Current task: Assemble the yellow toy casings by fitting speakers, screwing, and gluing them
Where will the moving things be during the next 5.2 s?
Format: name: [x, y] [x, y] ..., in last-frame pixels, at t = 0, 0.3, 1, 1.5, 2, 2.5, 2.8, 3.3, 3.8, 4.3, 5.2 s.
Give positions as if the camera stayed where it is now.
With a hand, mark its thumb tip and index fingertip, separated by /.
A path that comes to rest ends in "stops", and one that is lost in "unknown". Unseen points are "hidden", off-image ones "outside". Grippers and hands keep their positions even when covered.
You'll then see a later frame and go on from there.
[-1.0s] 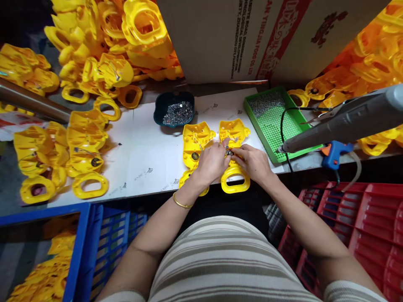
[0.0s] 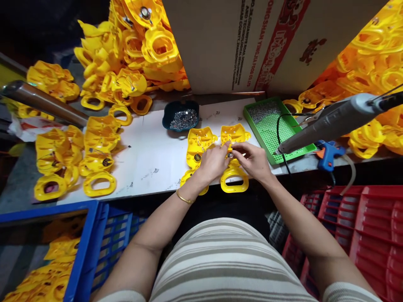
yellow toy casing half with loop handle: [198, 158] [198, 158] [198, 158] [198, 158] [197, 159] [197, 159] [199, 160] [203, 164] [204, 165] [205, 166] [208, 167]
small round speaker: [197, 157] [197, 157] [197, 157] [197, 157] [197, 157] [197, 157] [197, 157] [197, 157] [199, 157] [199, 162] [205, 166]
left hand: [228, 156]/[227, 145] [231, 153]/[228, 147] [240, 151]/[242, 151] [229, 167]/[223, 166] [232, 176]/[226, 175] [231, 176]/[225, 176] [200, 174]/[194, 165] [201, 176]/[195, 166] [202, 160]/[203, 160] [190, 149]/[192, 156] [194, 163]/[195, 160]
right hand: [233, 151]/[230, 147] [238, 157]/[242, 155] [240, 158]/[237, 157] [238, 162]/[236, 161] [237, 165]/[236, 165] [240, 177]/[234, 165] [247, 171]/[241, 157] [211, 165]/[207, 161] [204, 157]/[200, 153] [201, 168]/[201, 160] [207, 166]/[206, 163]

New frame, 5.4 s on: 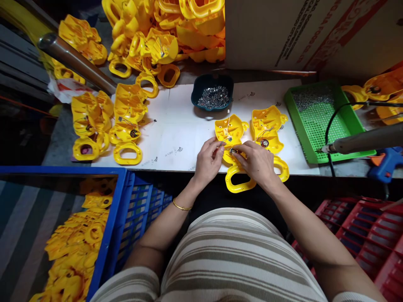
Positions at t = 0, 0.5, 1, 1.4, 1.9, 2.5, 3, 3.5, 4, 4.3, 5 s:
left hand: [223, 147]/[225, 144] [226, 155]/[226, 144] [225, 153]/[228, 142] [219, 156]/[215, 137] [231, 152]/[228, 139] [231, 162]/[229, 157] [219, 160]/[218, 157] [228, 173]/[223, 168] [225, 170]/[223, 166] [225, 170]/[223, 166] [232, 151]/[231, 149]
right hand: [234, 153]/[233, 151] [232, 153]/[230, 149] [231, 152]/[232, 154] [233, 151]/[230, 147] [226, 162]/[225, 160] [231, 157]/[229, 152] [235, 157]/[235, 154] [233, 156]/[231, 156] [230, 162]/[229, 158] [232, 169]/[228, 159] [233, 140]/[233, 143]

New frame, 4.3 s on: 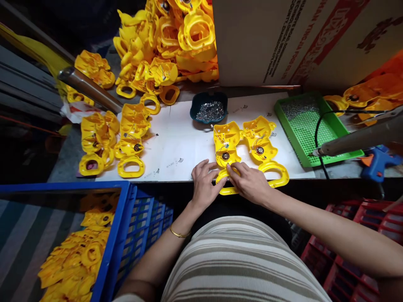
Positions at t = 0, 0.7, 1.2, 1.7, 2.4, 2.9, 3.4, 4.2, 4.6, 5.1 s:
yellow toy casing half with loop handle: [227, 157] [233, 163] [231, 162] [230, 162] [227, 161] [226, 161] stops
grey electric screwdriver: [365, 139] [365, 139] [365, 139] [365, 139] [365, 139] [365, 139] [365, 139] outside outside [392, 81]
left hand: [225, 178]/[223, 175] [230, 159]/[229, 158] [238, 156]/[230, 139] [237, 148]/[240, 143] [234, 146]/[235, 143] [236, 146]/[236, 144] [234, 145]/[234, 146] [235, 139]/[235, 144] stops
right hand: [231, 177]/[228, 168] [231, 149]/[231, 152] [240, 147]/[239, 151] [242, 145]/[242, 151] [240, 146]/[237, 144] [240, 145]/[237, 143] [373, 167]/[399, 151] outside outside [341, 86]/[341, 85]

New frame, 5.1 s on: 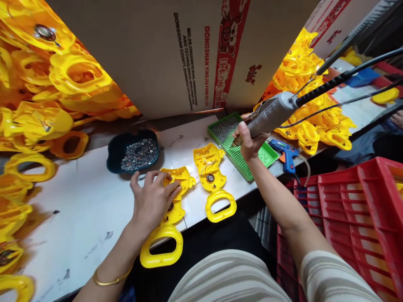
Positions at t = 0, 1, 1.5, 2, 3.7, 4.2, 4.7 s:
yellow toy casing half with loop handle: [171, 210] [169, 212] [164, 216] [163, 217] [165, 216] [172, 216] [172, 216]
grey electric screwdriver: [268, 117] [270, 135] [228, 151] [190, 165] hidden [298, 173] [273, 169]
left hand: [176, 183]/[180, 185] [180, 185]/[181, 187] [181, 187]/[180, 188] [181, 188]/[181, 187] [177, 185]/[179, 178] [181, 182]/[183, 173] [263, 192]/[251, 154]
right hand: [241, 123]/[242, 119] [248, 136]/[245, 130] unknown

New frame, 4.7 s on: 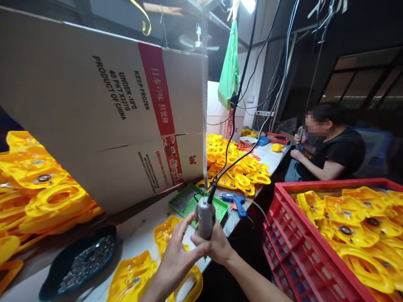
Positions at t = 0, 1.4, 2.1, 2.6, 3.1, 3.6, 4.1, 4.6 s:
yellow toy casing half with loop handle: [173, 245] [173, 245] [173, 245] [173, 245] [173, 245] [174, 261] [175, 258] [175, 256]
grey electric screwdriver: [205, 218] [197, 233] [187, 230] [196, 225] [219, 225] [217, 212] [217, 207] [215, 200]
green perforated screw tray: [195, 204] [195, 204] [203, 211] [196, 211] [197, 215] stops
thin black power cord: hidden [257, 223] [220, 204] stops
left hand: [206, 242]/[197, 214] [204, 257]/[193, 237] [195, 256]/[183, 239] [201, 251]/[188, 234] [185, 270]/[185, 252] [173, 243]/[175, 234] [171, 241]/[174, 237] [169, 239]/[170, 238]

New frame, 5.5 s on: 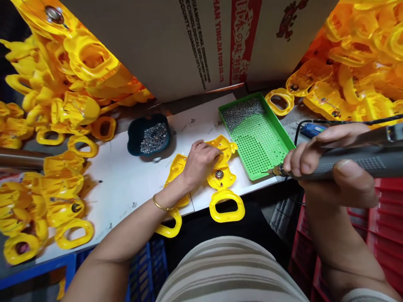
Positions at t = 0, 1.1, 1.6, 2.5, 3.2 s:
grey electric screwdriver: [353, 159] [334, 160] outside [372, 140] [284, 106]
right hand: [341, 162]/[326, 138] [348, 159]/[330, 134] [319, 138]/[316, 130] [307, 144]/[308, 135] [231, 130]/[230, 119]

